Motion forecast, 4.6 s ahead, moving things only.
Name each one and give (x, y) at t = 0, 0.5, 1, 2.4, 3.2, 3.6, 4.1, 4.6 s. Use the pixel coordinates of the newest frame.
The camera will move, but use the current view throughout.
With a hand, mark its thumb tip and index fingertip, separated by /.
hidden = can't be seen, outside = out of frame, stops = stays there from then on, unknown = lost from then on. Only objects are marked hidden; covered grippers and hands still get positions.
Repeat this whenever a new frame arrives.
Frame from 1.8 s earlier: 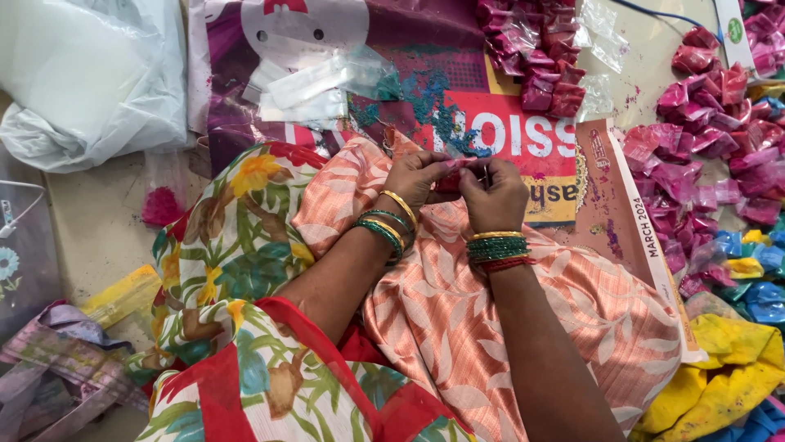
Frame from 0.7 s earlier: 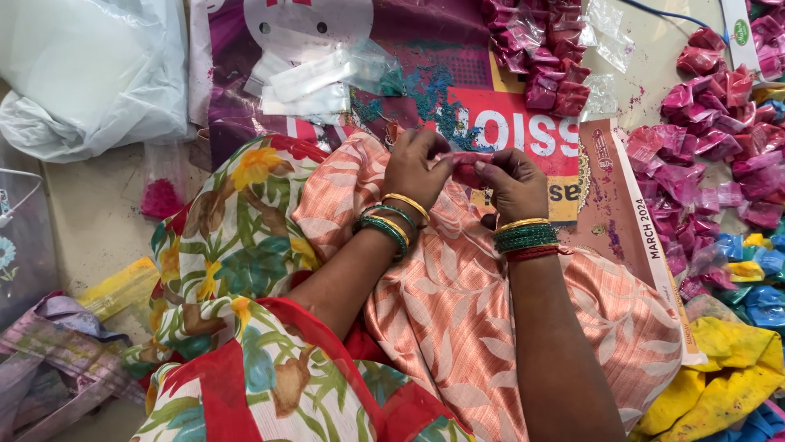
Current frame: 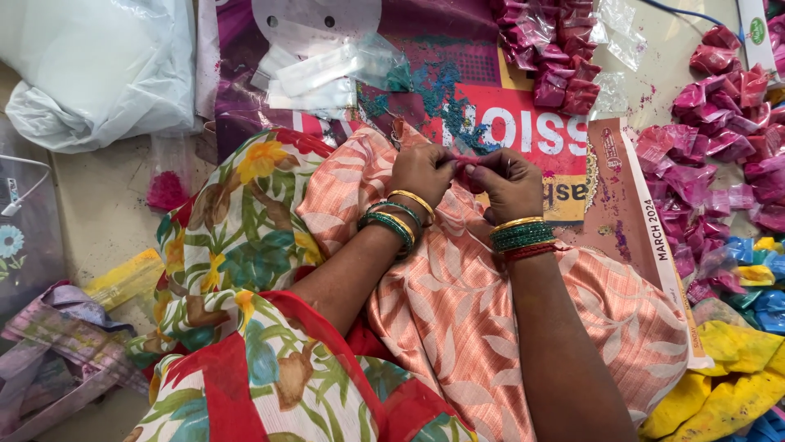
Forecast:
small pink powder packet: (466, 172) (463, 176) (464, 179) (464, 176) (463, 155) (465, 147) (461, 146) (459, 145)
left hand: (456, 162)/(452, 157) (450, 162)/(450, 157) (452, 168)/(453, 164) (452, 163)/(452, 162) (456, 148)/(456, 136) (450, 141)/(455, 148) (449, 149)/(452, 149) (446, 150)/(445, 147)
right hand: (470, 166)/(474, 164) (470, 166)/(474, 164) (470, 164)/(475, 162) (472, 160)/(478, 157) (475, 154)/(480, 146) (471, 160)/(469, 151) (464, 165)/(462, 162) (455, 169)/(455, 169)

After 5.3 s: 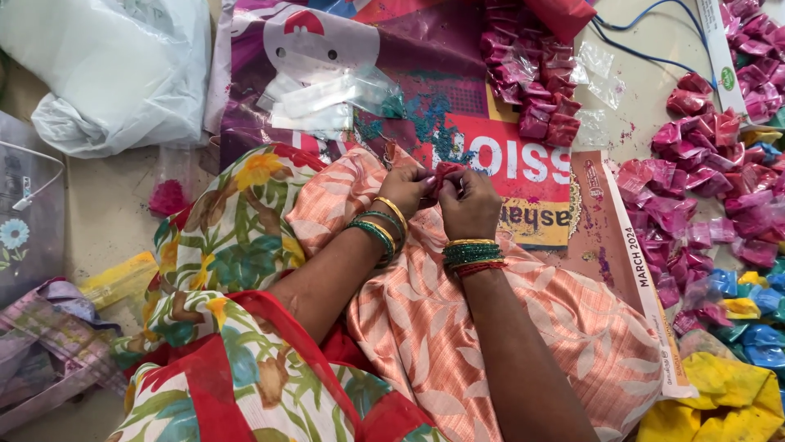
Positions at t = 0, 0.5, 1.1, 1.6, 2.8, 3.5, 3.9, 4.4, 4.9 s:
small pink powder packet: (444, 177) (447, 174) (438, 180) (440, 188) (439, 185) (430, 184) (445, 202) (447, 201) (437, 197)
left hand: (433, 177)/(437, 176) (441, 177)/(443, 175) (437, 183)/(440, 176) (427, 181)/(428, 179) (431, 185)/(433, 181) (425, 184)/(426, 176) (430, 197)/(434, 198) (445, 195)/(447, 194) (427, 202)/(423, 188)
right hand: (446, 181)/(449, 178) (445, 176)/(452, 180) (438, 184)/(454, 176) (494, 189)/(508, 192) (436, 191)/(454, 184) (458, 201)/(472, 193) (443, 207)/(448, 194) (445, 203)/(445, 187) (440, 204)/(442, 188)

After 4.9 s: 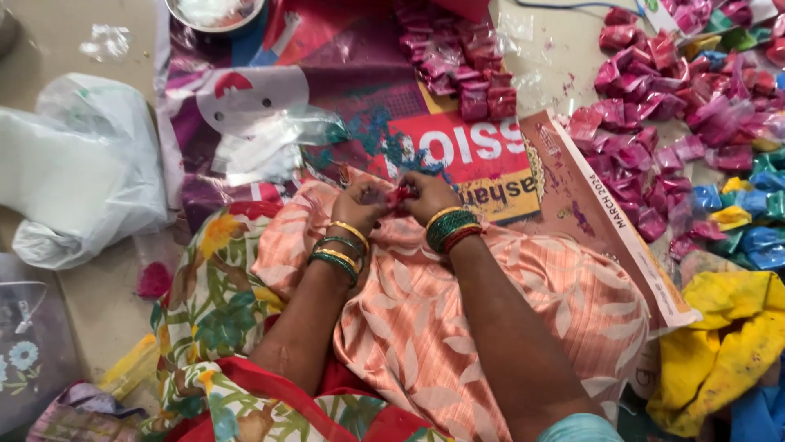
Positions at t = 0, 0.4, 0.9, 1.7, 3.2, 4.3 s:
small pink powder packet: (399, 198) (405, 202) (426, 196) (755, 189) hidden hidden
small pink powder packet: hidden hidden hidden hidden (435, 187) (432, 210)
left hand: (391, 204)/(385, 193) (391, 194)/(387, 192) (387, 185)/(381, 177) (377, 195)/(375, 191) (416, 179)/(420, 161) (427, 193)/(433, 194)
right hand: (403, 203)/(401, 188) (414, 215)/(409, 195) (441, 202)/(434, 191) (739, 199)/(746, 192) (444, 174)/(440, 167) (442, 192)/(443, 189)

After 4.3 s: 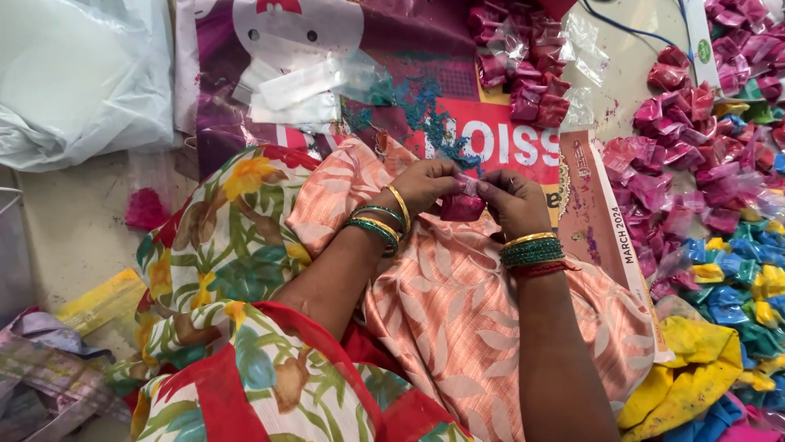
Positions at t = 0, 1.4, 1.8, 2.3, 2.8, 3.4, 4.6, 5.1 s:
small pink powder packet: (462, 201) (465, 198) (456, 184) (453, 193) (463, 195) (470, 177) (451, 182) (443, 179)
left hand: (461, 182)/(467, 184) (459, 172)/(463, 172) (458, 156)/(467, 153) (465, 169)/(472, 167) (455, 163)/(459, 168) (444, 139)/(469, 166) (440, 166)/(446, 168) (436, 164)/(438, 160)
right hand: (480, 186)/(481, 183) (484, 177)/(483, 178) (484, 180)/(486, 154) (472, 180)/(471, 173) (482, 174)/(483, 172) (459, 175)/(482, 171) (479, 171)/(484, 182) (480, 179)/(486, 180)

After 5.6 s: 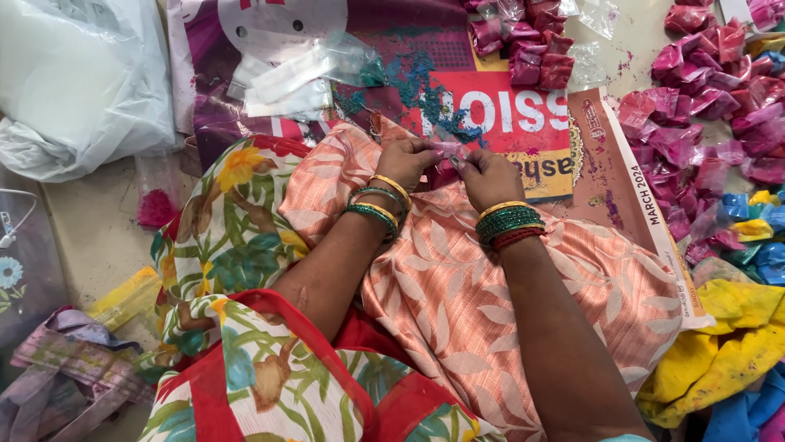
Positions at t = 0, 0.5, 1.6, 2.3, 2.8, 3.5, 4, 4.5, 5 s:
small pink powder packet: (444, 167) (444, 170) (439, 187) (437, 171) (438, 172) (437, 169) (437, 170) (435, 166) (431, 164)
small metal stapler: (450, 142) (451, 143) (546, 195) (458, 148) (457, 147) (450, 144) (442, 145) (438, 146) (444, 141)
left hand: (438, 151)/(442, 149) (440, 153)/(444, 152) (430, 165)/(432, 170) (432, 156)/(434, 150) (431, 159)/(423, 147) (427, 156)/(429, 142) (432, 162)/(434, 158) (439, 173)/(428, 162) (425, 160)/(423, 127)
right hand: (460, 162)/(466, 165) (457, 165)/(462, 164) (461, 183)/(457, 179) (448, 164)/(446, 152) (447, 162)/(445, 155) (444, 155)/(443, 151) (442, 160)/(443, 160) (440, 160)/(445, 157) (442, 155)/(440, 151)

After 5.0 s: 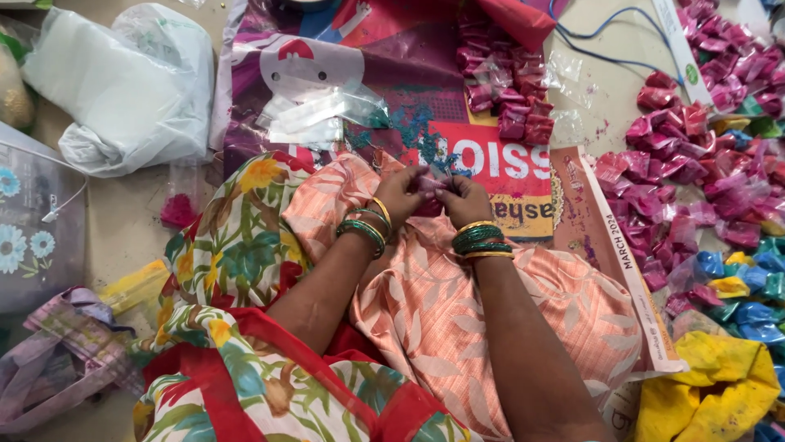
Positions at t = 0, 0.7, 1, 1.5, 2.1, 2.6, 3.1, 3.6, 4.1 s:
small pink powder packet: (429, 196) (430, 202) (429, 204) (428, 205) (432, 203) (435, 198) (440, 199) (442, 188) (432, 176)
small metal stapler: (442, 178) (448, 180) (446, 180) (441, 185) (445, 181) (447, 183) (476, 191) hidden hidden
left hand: (424, 193)/(424, 166) (429, 186)/(431, 189) (429, 189)/(433, 189) (433, 189)/(436, 190) (436, 189)/(438, 191) (435, 187)/(438, 187) (423, 185)/(427, 182) (433, 182)/(430, 176) (429, 177)/(433, 180)
right hand: (439, 190)/(438, 187) (445, 190)/(447, 186) (441, 193)/(448, 190) (439, 192)/(449, 191) (443, 195)/(452, 190) (441, 193)/(455, 187) (468, 195)/(463, 195) (447, 181)/(448, 179) (438, 186)/(435, 178)

